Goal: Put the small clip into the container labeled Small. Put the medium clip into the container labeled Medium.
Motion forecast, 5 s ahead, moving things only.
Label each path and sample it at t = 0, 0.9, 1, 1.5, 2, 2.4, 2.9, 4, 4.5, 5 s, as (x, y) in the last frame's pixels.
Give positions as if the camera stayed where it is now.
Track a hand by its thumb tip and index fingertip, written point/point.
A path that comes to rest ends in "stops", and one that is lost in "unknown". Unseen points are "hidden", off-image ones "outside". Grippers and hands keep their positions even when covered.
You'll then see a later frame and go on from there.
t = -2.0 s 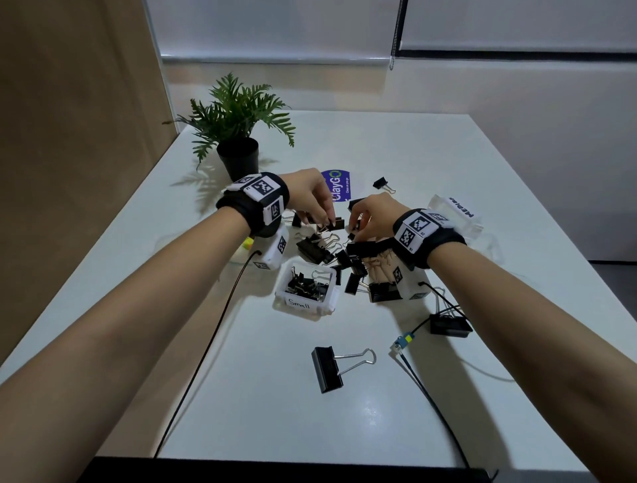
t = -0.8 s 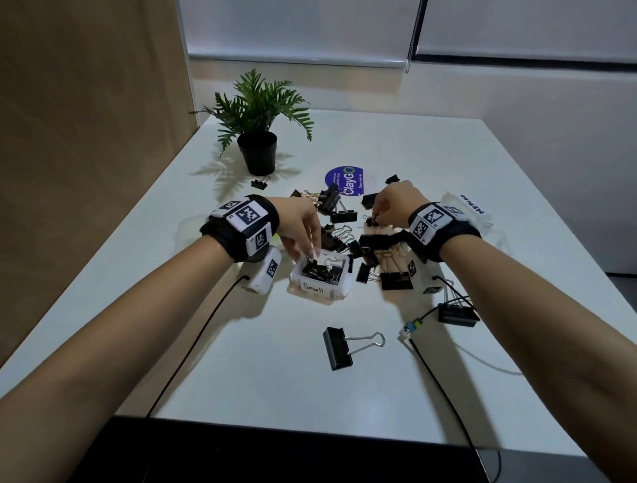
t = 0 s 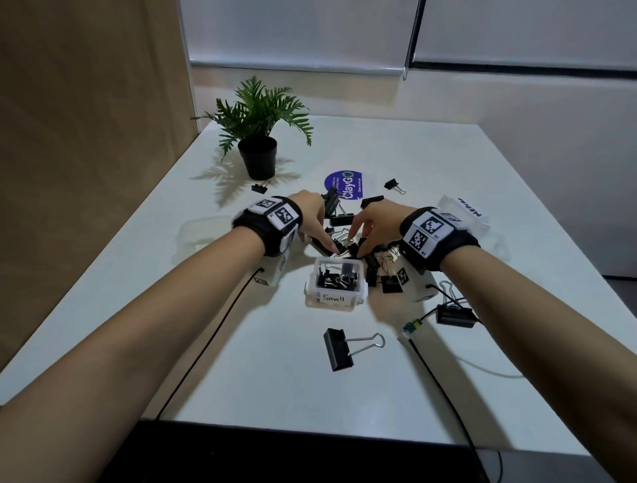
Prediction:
clear container labeled Small: (336, 283) (336, 283) (336, 283) (336, 283) (339, 281) (337, 278) (374, 219) (441, 200) (433, 200) (433, 200)
clear container labeled MEDIUM in bold capitals: (464, 216) (464, 216) (464, 216) (464, 216) (464, 216) (464, 216) (464, 216) (491, 214) (498, 207) (445, 177)
left hand: (339, 250)/(317, 236) (324, 234)/(310, 230) (324, 231)/(309, 230) (352, 271)/(337, 256) (334, 288)/(331, 257) (327, 290)/(329, 257) (365, 229)/(368, 206) (431, 201)/(434, 180) (448, 180)/(437, 156) (434, 156)/(403, 184)
right hand: (359, 253)/(352, 236) (359, 252)/(348, 258) (375, 231)/(360, 242) (405, 244)/(397, 245) (403, 295)/(409, 281) (440, 212)/(430, 216) (488, 189)/(483, 172) (515, 221)/(514, 226) (527, 209)/(514, 210) (449, 188)/(444, 193)

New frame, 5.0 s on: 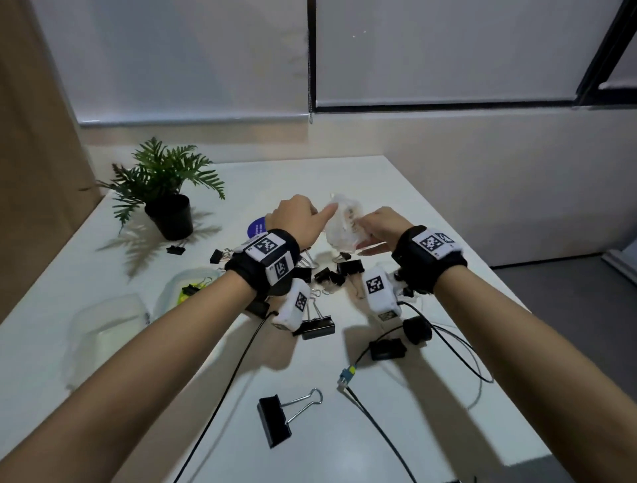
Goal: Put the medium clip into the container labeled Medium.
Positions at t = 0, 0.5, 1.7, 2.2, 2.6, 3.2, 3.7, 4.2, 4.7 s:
clear container labeled MEDIUM in bold capitals: (343, 223) (275, 286) (261, 363) stops
medium black binder clip: hidden hidden hidden hidden (282, 315) (283, 268) (263, 313) (256, 323) (269, 307)
medium black binder clip: (295, 327) (295, 327) hidden (313, 309) (310, 313) (320, 294) (305, 303) (289, 334) (296, 311)
left hand: (335, 202)/(315, 229) (279, 267)/(271, 271) (260, 289)/(256, 284) (284, 312)/(278, 296) (293, 313)/(284, 292) (295, 284)/(281, 269) (270, 327)/(264, 315) (264, 338)/(263, 322) (273, 319)/(266, 308)
right hand: (357, 226)/(354, 231) (313, 225)/(323, 263) (294, 325)/(299, 309) (311, 307)/(308, 298) (315, 320)/(321, 295) (330, 298)/(315, 291) (303, 318)/(301, 302) (275, 350)/(286, 333) (287, 328)/(290, 309)

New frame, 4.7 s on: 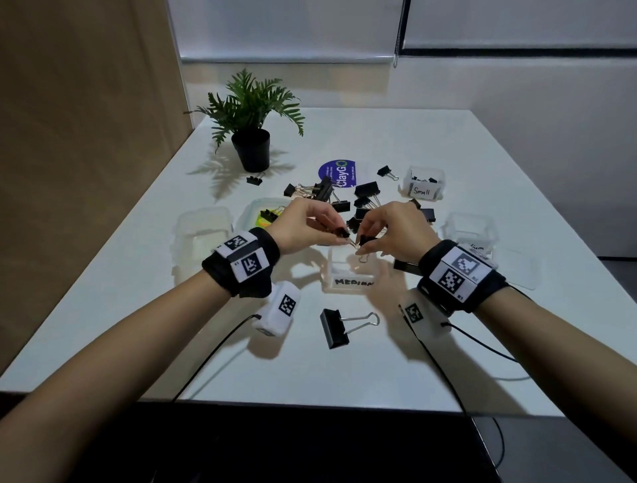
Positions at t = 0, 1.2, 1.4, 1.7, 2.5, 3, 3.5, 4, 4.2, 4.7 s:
medium black binder clip: (342, 232) (336, 242) (333, 245) stops
medium black binder clip: (366, 241) (363, 221) (357, 220) (352, 244) (352, 252) (356, 253) stops
left hand: (346, 243)/(341, 232) (343, 245)/(334, 232) (340, 244)/(338, 229) (329, 247)/(329, 229) (338, 252)/(334, 244) (340, 252)/(337, 243) (306, 188)/(304, 190) (307, 200)/(306, 192) (314, 194)/(310, 188) (333, 217)/(339, 208)
right hand: (356, 255)/(361, 239) (355, 230)/(358, 218) (352, 231)/(359, 219) (349, 255)/(343, 244) (350, 256)/(357, 245) (357, 248)/(361, 239) (361, 245)/(362, 240) (364, 240)/(363, 238) (365, 240)/(363, 238) (360, 245)/(363, 240)

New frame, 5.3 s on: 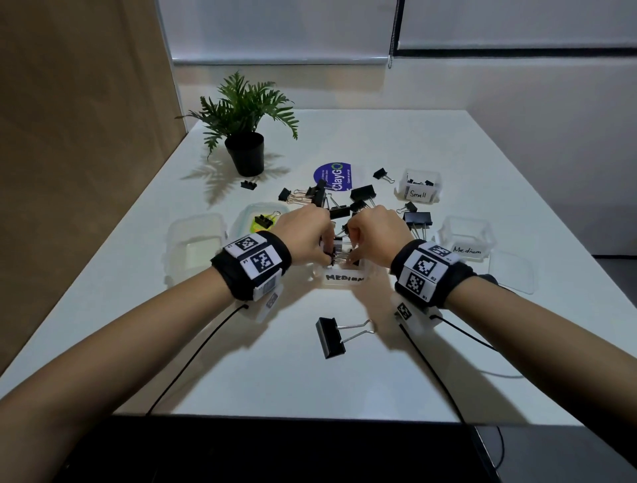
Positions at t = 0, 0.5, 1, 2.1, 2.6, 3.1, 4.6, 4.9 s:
medium black binder clip: (357, 206) (357, 206) (357, 206) (354, 197) (371, 211) (362, 235) (357, 252) (364, 253)
left hand: (329, 261)/(327, 254) (326, 256)/(328, 250) (331, 253)/(335, 250) (326, 253)/(331, 249) (327, 254)/(332, 250) (329, 253)/(331, 249) (337, 256)/(330, 246) (353, 247)/(340, 243)
right hand: (352, 255)/(357, 246) (349, 256)/(354, 240) (356, 250)/(360, 239) (363, 203)/(363, 197) (370, 214)/(362, 205) (363, 247)/(355, 233) (356, 248)/(356, 229) (362, 251)/(363, 237)

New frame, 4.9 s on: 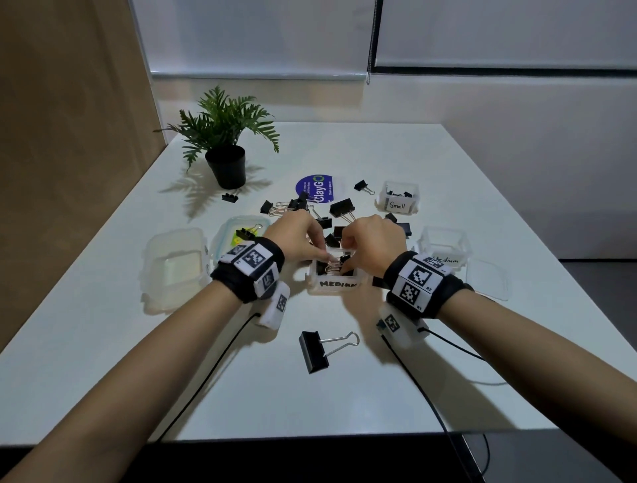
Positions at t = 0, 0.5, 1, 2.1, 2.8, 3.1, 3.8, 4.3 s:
medium black binder clip: (324, 223) (328, 223) (331, 223) (330, 245) (325, 261) hidden hidden hidden
left hand: (335, 260)/(322, 255) (333, 248)/(329, 234) (330, 233)/(334, 221) (339, 259)/(335, 247) (325, 268)/(322, 258) (323, 267)/(321, 261) (319, 269)/(318, 263) (316, 268)/(314, 262)
right hand: (344, 263)/(345, 249) (346, 265)/(346, 251) (345, 264)/(346, 249) (343, 261)/(348, 247) (351, 255)/(349, 249) (348, 257)/(349, 247) (341, 263)/(344, 249) (339, 261)/(329, 245)

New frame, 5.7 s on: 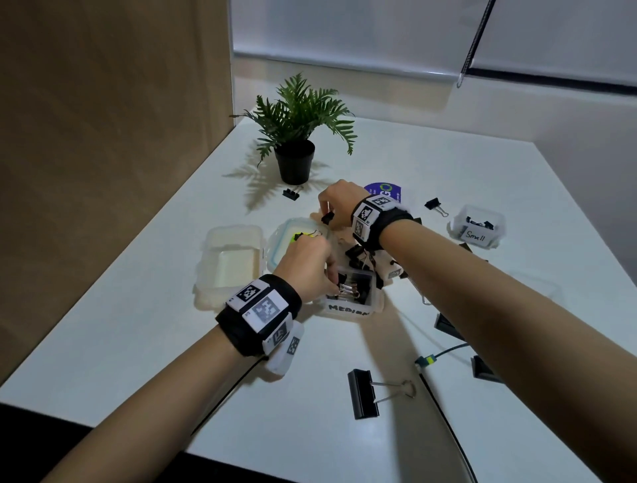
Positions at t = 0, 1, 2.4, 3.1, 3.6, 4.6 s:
medium black binder clip: (327, 217) (410, 237) (379, 289) (384, 285) (383, 287) (385, 282)
left hand: (334, 289)/(336, 287) (366, 297)/(367, 295) (365, 291)/(362, 290) (364, 291)/(360, 289) (336, 222)/(333, 224) (313, 197)/(292, 191)
right hand: (333, 220)/(328, 213) (406, 242)/(395, 230) (391, 296)/(390, 293) (382, 295)/(382, 264) (388, 292)/(378, 273) (393, 288)/(379, 271)

